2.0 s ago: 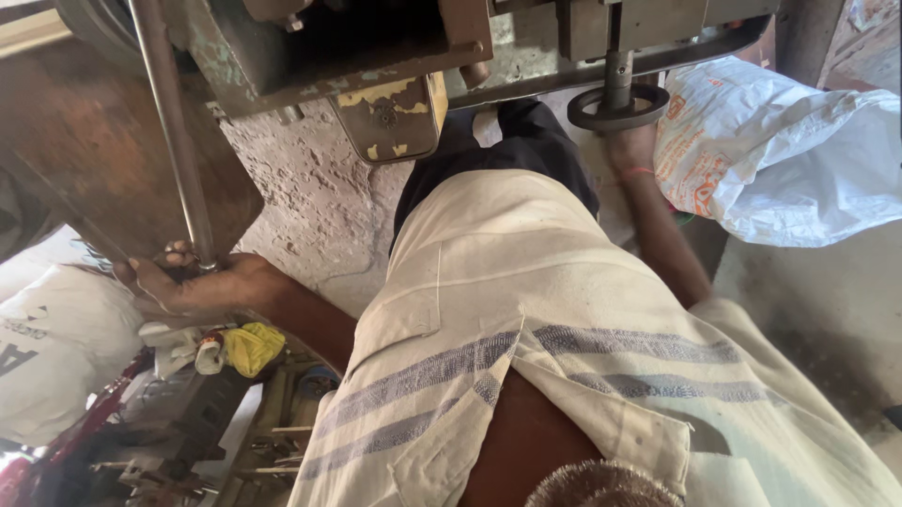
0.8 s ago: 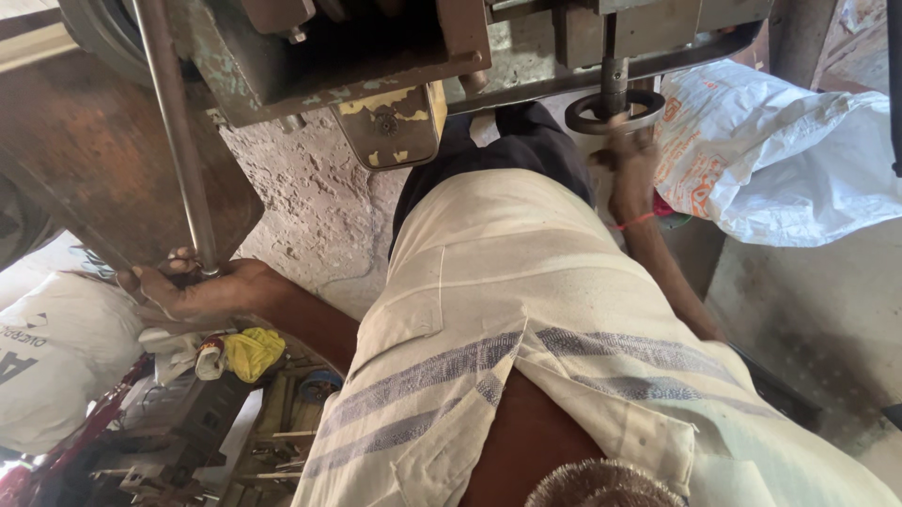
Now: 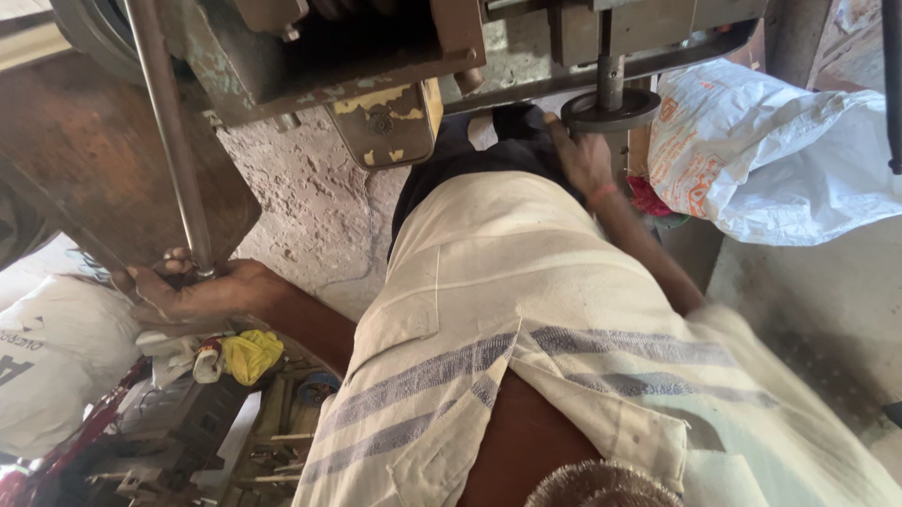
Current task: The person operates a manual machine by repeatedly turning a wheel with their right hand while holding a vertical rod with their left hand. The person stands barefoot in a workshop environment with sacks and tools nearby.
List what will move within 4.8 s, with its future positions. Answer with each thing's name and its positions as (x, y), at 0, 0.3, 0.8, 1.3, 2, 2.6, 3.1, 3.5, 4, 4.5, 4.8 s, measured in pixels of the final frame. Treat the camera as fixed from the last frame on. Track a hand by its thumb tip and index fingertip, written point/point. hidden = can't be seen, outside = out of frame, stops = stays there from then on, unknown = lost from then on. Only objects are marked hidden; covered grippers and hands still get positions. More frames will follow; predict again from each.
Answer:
right hand: (567, 121)/(573, 128) (610, 141)/(603, 145) (579, 141)/(582, 135) (593, 127)/(591, 133) (627, 109)/(608, 139) (586, 145)/(580, 151) (593, 137)/(585, 131) (595, 118)/(590, 128) (693, 86)/(638, 110) (606, 124)/(611, 118) (589, 146)/(584, 145)

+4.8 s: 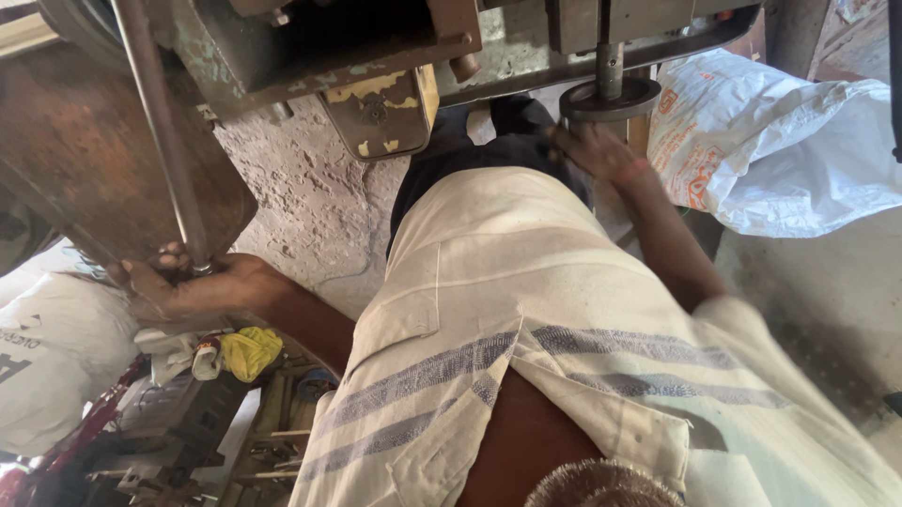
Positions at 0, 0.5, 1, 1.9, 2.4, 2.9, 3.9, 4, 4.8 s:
left hand: (137, 270)/(115, 264) (128, 266)/(112, 265) (125, 265)/(108, 260) (125, 265)/(107, 257) (143, 271)/(135, 262) (120, 265)/(100, 254) stops
right hand: (587, 141)/(582, 141) (599, 125)/(594, 116) (660, 99)/(622, 108) (612, 117)/(607, 120) (593, 112)/(592, 102) (589, 120)/(592, 113) (576, 115)/(574, 124) (583, 117)/(589, 113) (591, 129)/(583, 124)

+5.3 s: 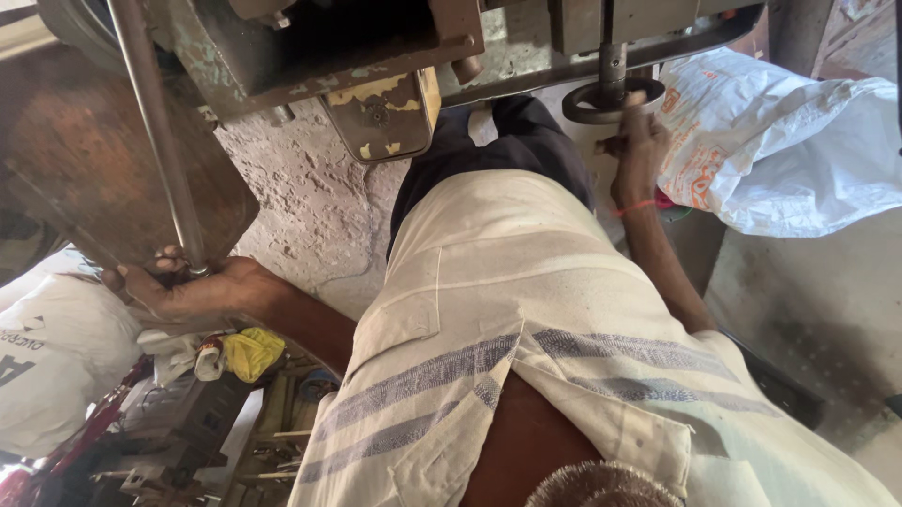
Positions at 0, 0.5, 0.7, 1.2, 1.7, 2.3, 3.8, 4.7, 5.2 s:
long steel lever rod: (163, 130) (165, 130) (171, 131) (166, 137) (166, 131) (164, 130) (165, 126) (165, 131) (182, 141)
right hand: (631, 102)/(611, 116) (694, 83)/(637, 107) (608, 103)/(595, 127) (586, 142)/(584, 138) (593, 124)/(585, 120) (670, 94)/(631, 104) (578, 123)/(579, 126) (694, 75)/(641, 93) (623, 113)/(616, 109)

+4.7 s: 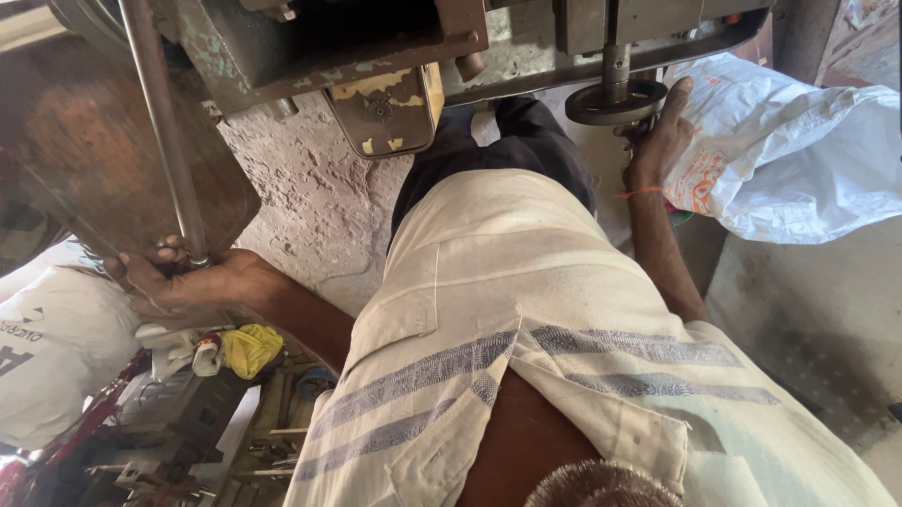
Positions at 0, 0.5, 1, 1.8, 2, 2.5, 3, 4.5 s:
long steel lever rod: (168, 124) (184, 135) (191, 133) (166, 127) (171, 127) (176, 128) (171, 123) (199, 131)
left hand: (124, 257)/(112, 252) (137, 258)/(116, 247) (161, 272)/(139, 265) (133, 268)/(110, 262) (130, 268)/(112, 260) (138, 266)/(128, 266) (151, 268)/(128, 258) (174, 249)/(160, 242)
right hand: (695, 79)/(642, 96) (624, 117)/(617, 112) (605, 112)/(602, 102) (658, 101)/(623, 115) (684, 87)/(638, 94) (587, 118)/(583, 136) (590, 141)/(582, 131) (580, 106)/(580, 103)

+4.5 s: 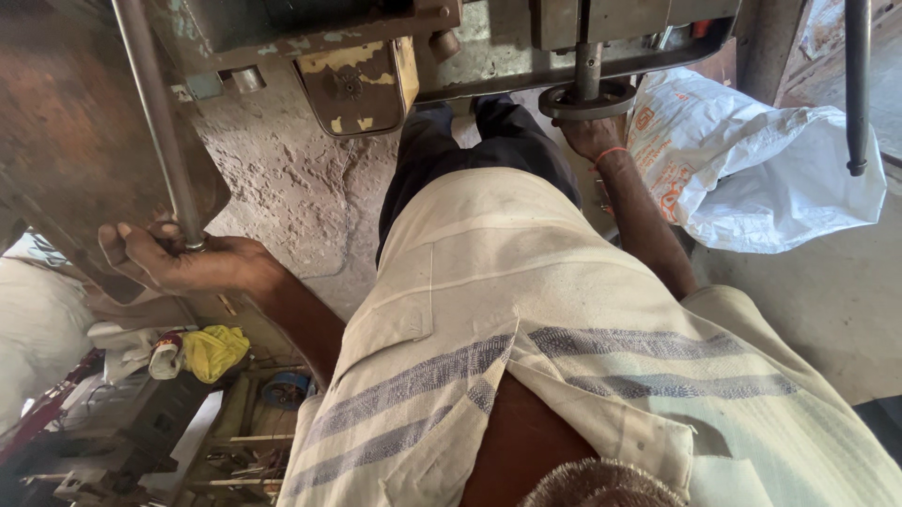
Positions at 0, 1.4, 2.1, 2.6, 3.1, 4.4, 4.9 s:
dark metal handwheel: (588, 100) (587, 96) (587, 99) (588, 103) (591, 112) (584, 120) (587, 121)
long steel lever rod: (161, 113) (161, 113) (160, 114) (161, 117) (169, 120) (115, 95) (121, 102)
left hand: (127, 236)/(111, 228) (131, 238)/(122, 225) (133, 243)/(118, 230) (139, 251)/(125, 235) (139, 260)/(118, 248) (75, 276)/(69, 258) (79, 283)/(63, 260)
right hand: (556, 114)/(556, 111) (554, 112)/(552, 109) (557, 109)/(555, 111) (571, 111)/(572, 112) (565, 139)/(554, 131) (573, 137)/(569, 134) (579, 130)/(582, 126)

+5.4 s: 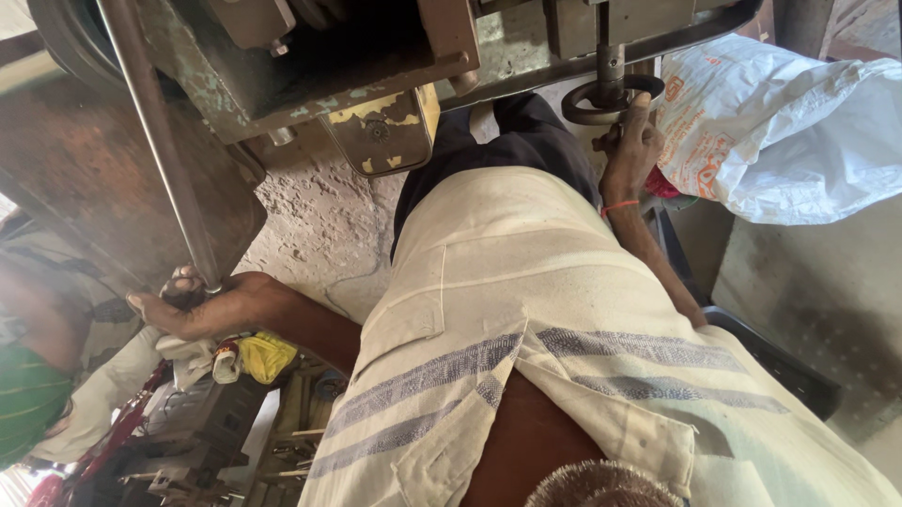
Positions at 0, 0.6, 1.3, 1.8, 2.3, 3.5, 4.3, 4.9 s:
left hand: (147, 308)/(139, 288) (144, 307)/(140, 286) (146, 300)/(132, 284) (199, 278)/(163, 296) (143, 297)/(131, 282) (156, 298)/(140, 281) (160, 294)/(146, 281) (150, 296)/(131, 280)
right hand: (648, 98)/(616, 129) (691, 86)/(639, 105) (576, 108)/(580, 111) (601, 110)/(597, 102) (620, 112)/(615, 98) (569, 112)/(576, 108) (585, 122)/(578, 112) (629, 107)/(607, 126)

